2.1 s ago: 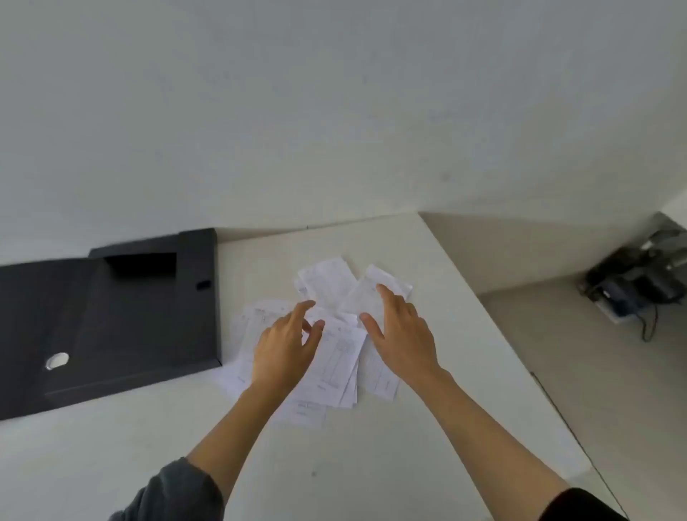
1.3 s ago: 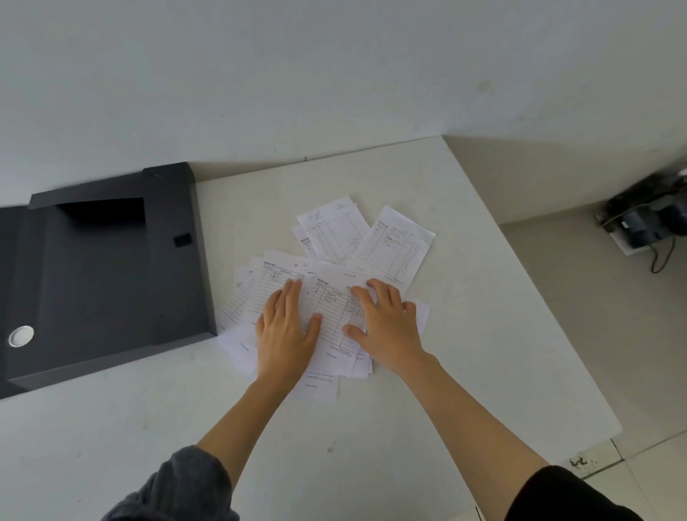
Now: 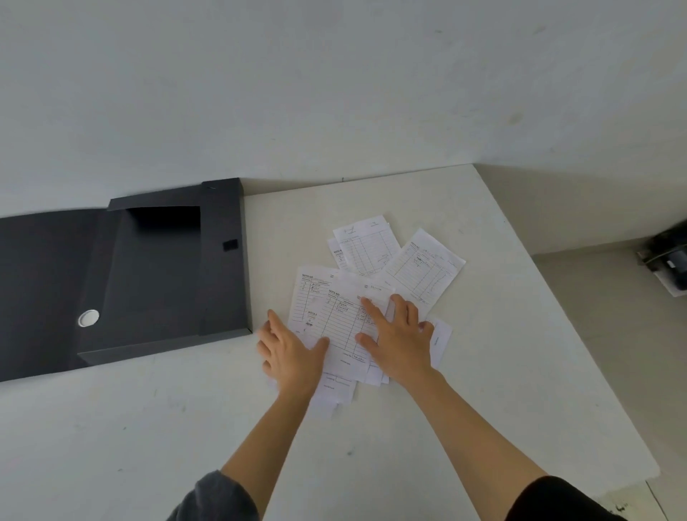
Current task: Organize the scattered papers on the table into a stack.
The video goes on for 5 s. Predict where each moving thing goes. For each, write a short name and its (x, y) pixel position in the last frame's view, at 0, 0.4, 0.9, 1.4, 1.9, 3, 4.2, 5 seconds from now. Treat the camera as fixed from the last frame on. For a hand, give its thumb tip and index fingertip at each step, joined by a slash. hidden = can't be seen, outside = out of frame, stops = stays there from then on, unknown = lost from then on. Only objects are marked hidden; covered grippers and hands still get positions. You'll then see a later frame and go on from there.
white printed paper forms: (343, 322) (342, 326) (346, 322) (351, 299) (360, 288) (340, 277) (336, 281) (345, 278)
left hand: (325, 336)/(269, 313) (321, 326)/(296, 316) (329, 330)/(302, 311) (319, 298)/(305, 285) (337, 286)/(322, 272) (316, 274)/(305, 257) (311, 279)/(301, 261) (319, 273)/(314, 252)
right hand: (358, 331)/(365, 295) (356, 332)/(361, 296) (356, 333)/(362, 296) (406, 288)/(417, 261) (412, 275)/(424, 251) (400, 260)/(398, 256) (394, 262)/(398, 253) (410, 263)/(416, 251)

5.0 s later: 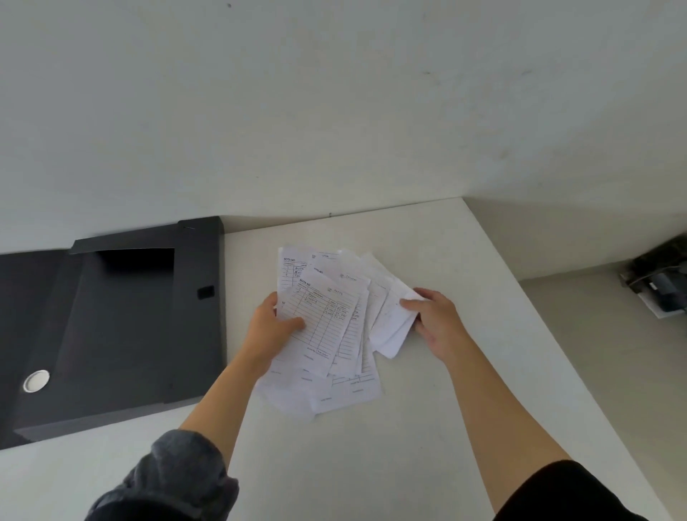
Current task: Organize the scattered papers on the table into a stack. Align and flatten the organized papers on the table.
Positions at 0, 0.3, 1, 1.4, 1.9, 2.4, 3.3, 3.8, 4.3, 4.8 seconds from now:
white printed paper forms: (333, 325) (342, 330) (339, 339) (316, 307) (327, 335) (330, 320) (327, 260) (340, 282) (338, 297) (332, 264)
left hand: (304, 321)/(299, 297) (314, 323)/(312, 302) (327, 324)/(322, 301) (304, 302)/(278, 287) (317, 328)/(316, 308) (318, 308)/(315, 285) (298, 255)/(287, 241) (309, 266)/(308, 256) (303, 279)/(302, 268) (310, 275)/(314, 252)
right hand: (402, 306)/(407, 292) (413, 313)/(398, 298) (369, 284)/(368, 263) (359, 294)/(389, 282) (344, 311)/(355, 283) (349, 312)/(349, 299) (359, 265)/(360, 255) (378, 271)/(374, 253) (370, 290)/(367, 276) (361, 278)/(361, 271)

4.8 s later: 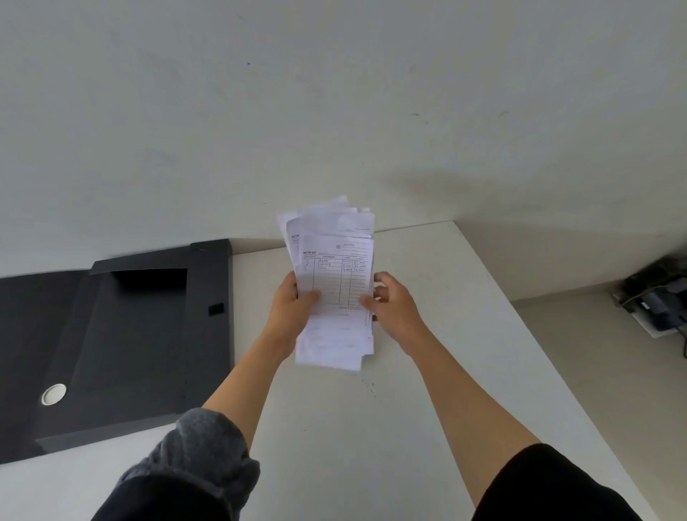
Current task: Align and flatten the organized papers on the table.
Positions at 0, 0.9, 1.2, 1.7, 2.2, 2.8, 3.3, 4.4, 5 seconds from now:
white printed paper forms: (335, 283) (336, 266) (341, 314) (326, 314) (331, 318) (334, 331) (339, 355) (319, 304) (306, 278)
left hand: (315, 293)/(318, 271) (316, 277)/(314, 259) (318, 304)/(316, 287) (322, 308)/(311, 286) (322, 304)/(322, 298) (326, 317)/(321, 303) (313, 321)/(306, 289) (302, 307)/(283, 282) (294, 291)/(276, 267)
right hand: (361, 295)/(361, 289) (364, 279)/(366, 274) (368, 296)/(366, 287) (354, 321)/(355, 302) (353, 312)/(364, 301) (354, 317)/(358, 294) (352, 326)/(347, 311) (350, 299)/(349, 293) (353, 303)/(373, 279)

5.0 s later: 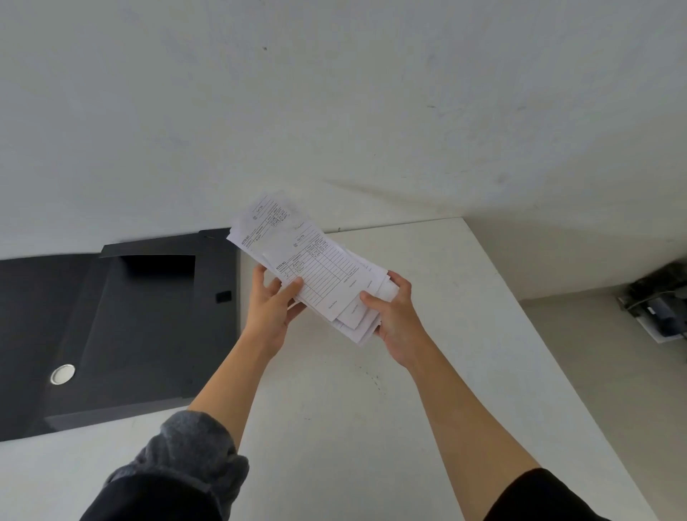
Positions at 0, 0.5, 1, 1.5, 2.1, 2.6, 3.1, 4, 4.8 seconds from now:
white printed paper forms: (313, 269) (318, 260) (335, 300) (346, 288) (334, 265) (335, 272) (336, 292) (336, 347) (328, 315)
left hand: (302, 281)/(284, 257) (315, 284)/(305, 252) (314, 304)/(315, 277) (326, 304)/(324, 269) (310, 265)/(306, 242) (310, 273)/(301, 222) (320, 289)/(321, 276) (323, 328)/(327, 316) (312, 299)/(310, 292)
right hand: (360, 295)/(381, 272) (373, 274)/(402, 255) (358, 304)/(360, 282) (373, 298)/(367, 270) (362, 265)/(369, 232) (364, 278)/(379, 222) (358, 286)/(385, 231) (377, 265)/(363, 258) (345, 308)/(354, 291)

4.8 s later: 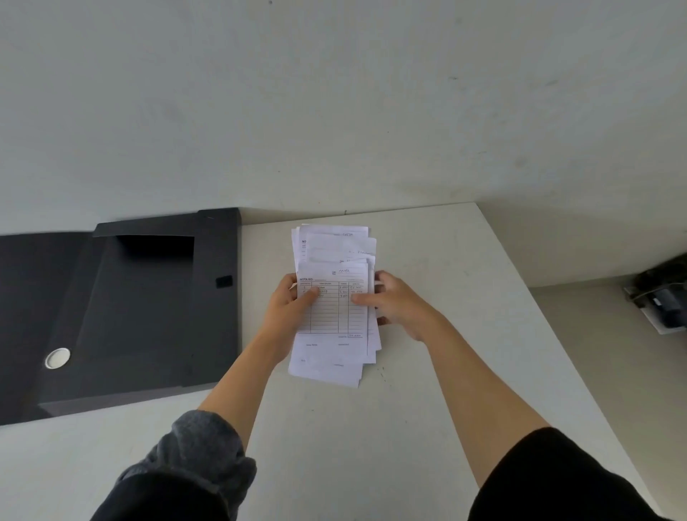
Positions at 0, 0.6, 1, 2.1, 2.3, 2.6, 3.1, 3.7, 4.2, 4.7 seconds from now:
white printed paper forms: (334, 304) (345, 236) (342, 265) (345, 232) (346, 249) (354, 236) (354, 248) (355, 244) (346, 305) (344, 294)
left hand: (318, 287)/(316, 279) (318, 242)/(320, 229) (315, 259)/(317, 248) (324, 249)/(321, 220) (324, 264)/(321, 246) (331, 261)/(319, 235) (326, 282)/(330, 270) (336, 274)/(336, 270) (327, 299)/(329, 283) (326, 295)/(324, 261)
right hand: (352, 298)/(362, 279) (374, 250)/(375, 234) (367, 269)/(379, 246) (374, 261)/(373, 251) (370, 273)/(371, 260) (381, 255)/(379, 241) (372, 268)/(367, 248) (374, 251)/(368, 239) (364, 301)/(354, 301) (360, 299)/(357, 279)

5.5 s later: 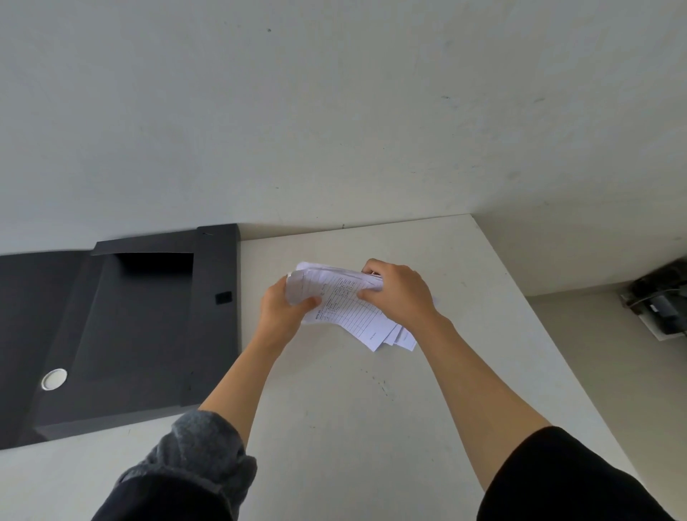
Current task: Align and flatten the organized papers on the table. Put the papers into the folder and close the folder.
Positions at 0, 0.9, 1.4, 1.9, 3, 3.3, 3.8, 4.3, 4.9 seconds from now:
white printed paper forms: (346, 302) (346, 302) (348, 294) (348, 297) (347, 297) (352, 297) (353, 285) (337, 299) (208, 309)
left hand: (320, 297)/(313, 281) (317, 307)/(314, 289) (314, 285)/(297, 271) (308, 291)/(304, 274) (313, 297)/(305, 282) (318, 298)/(314, 278) (318, 244)/(291, 215) (305, 308)/(309, 299) (175, 316)/(170, 293)
right hand: (360, 288)/(366, 278) (379, 309)/(395, 277) (383, 293)/(389, 277) (382, 301)/(391, 281) (391, 311)/(393, 284) (381, 310)/(396, 278) (374, 283)/(366, 269) (361, 307)/(355, 285) (244, 313)/(236, 297)

